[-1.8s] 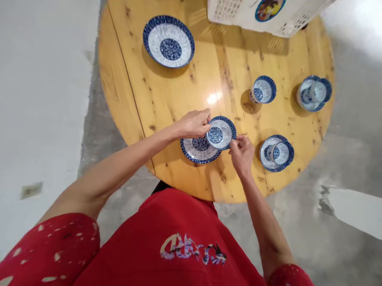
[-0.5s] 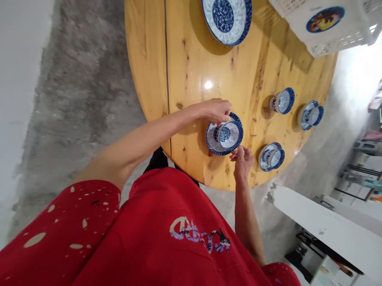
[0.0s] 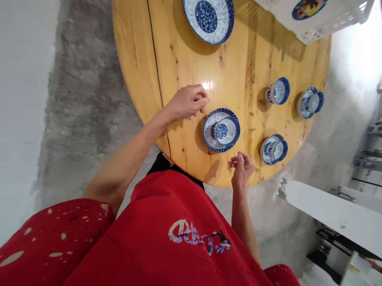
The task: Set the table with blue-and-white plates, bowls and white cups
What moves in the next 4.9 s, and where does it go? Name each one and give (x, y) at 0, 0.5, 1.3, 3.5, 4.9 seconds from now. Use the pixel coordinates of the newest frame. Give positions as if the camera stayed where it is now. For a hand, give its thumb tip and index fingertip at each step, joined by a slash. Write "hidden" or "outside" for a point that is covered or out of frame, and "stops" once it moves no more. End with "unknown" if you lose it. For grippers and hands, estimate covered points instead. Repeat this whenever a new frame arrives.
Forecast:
blue-and-white bowl: (279, 91) (279, 91) (279, 91) (256, 95) (209, 7)
left hand: (203, 103)/(205, 104) (158, 159)/(156, 154) (100, 165)/(105, 158) (258, 78)/(250, 84) outside
right hand: (240, 154)/(238, 155) (227, 188)/(223, 182) (214, 199)/(213, 191) (250, 104)/(248, 105) (207, 13)/(210, 28)

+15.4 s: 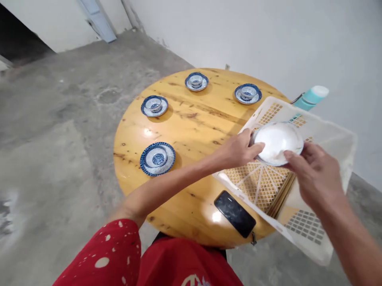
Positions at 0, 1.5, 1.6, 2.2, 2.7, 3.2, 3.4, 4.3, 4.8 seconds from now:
stack of small white dishes: (278, 144) (115, 202) (117, 202) (91, 178) (105, 161) (149, 129) (171, 122) (201, 116) (198, 113)
right hand: (280, 151)/(282, 144) (121, 206)/(130, 195) (122, 205)/(132, 194) (88, 185)/(102, 179) (107, 167)/(119, 162) (152, 136)/(158, 134) (172, 129)/(177, 128) (201, 120)/(205, 122) (207, 123)/(207, 123)

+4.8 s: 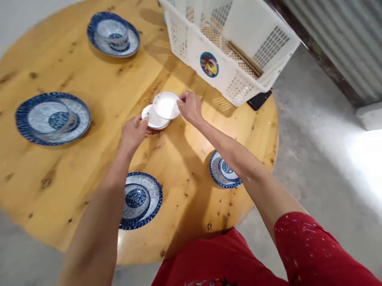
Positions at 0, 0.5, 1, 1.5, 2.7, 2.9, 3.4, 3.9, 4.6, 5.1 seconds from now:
small white dish: (167, 105) (240, 130) (242, 136) (245, 138) stops
small white dish: hidden (158, 115) (158, 115) (158, 115) (158, 115) (158, 115) (157, 115) (161, 123) (187, 192) (185, 190)
left hand: (149, 120)/(149, 120) (159, 134)/(155, 129) (200, 156)/(192, 152) (208, 158)/(199, 154) (171, 148)/(168, 146) (146, 130)/(145, 132) (148, 123)/(145, 125) (145, 128)/(147, 134) (180, 204)/(181, 203) (162, 213)/(171, 205)
right hand: (181, 102)/(180, 103) (247, 129)/(246, 129) (248, 134)/(246, 133) (250, 137)/(249, 138) (257, 136)/(254, 135) (246, 126)/(241, 124) (175, 122)/(176, 118) (174, 120)/(176, 117) (197, 185)/(196, 183) (195, 189)/(196, 185)

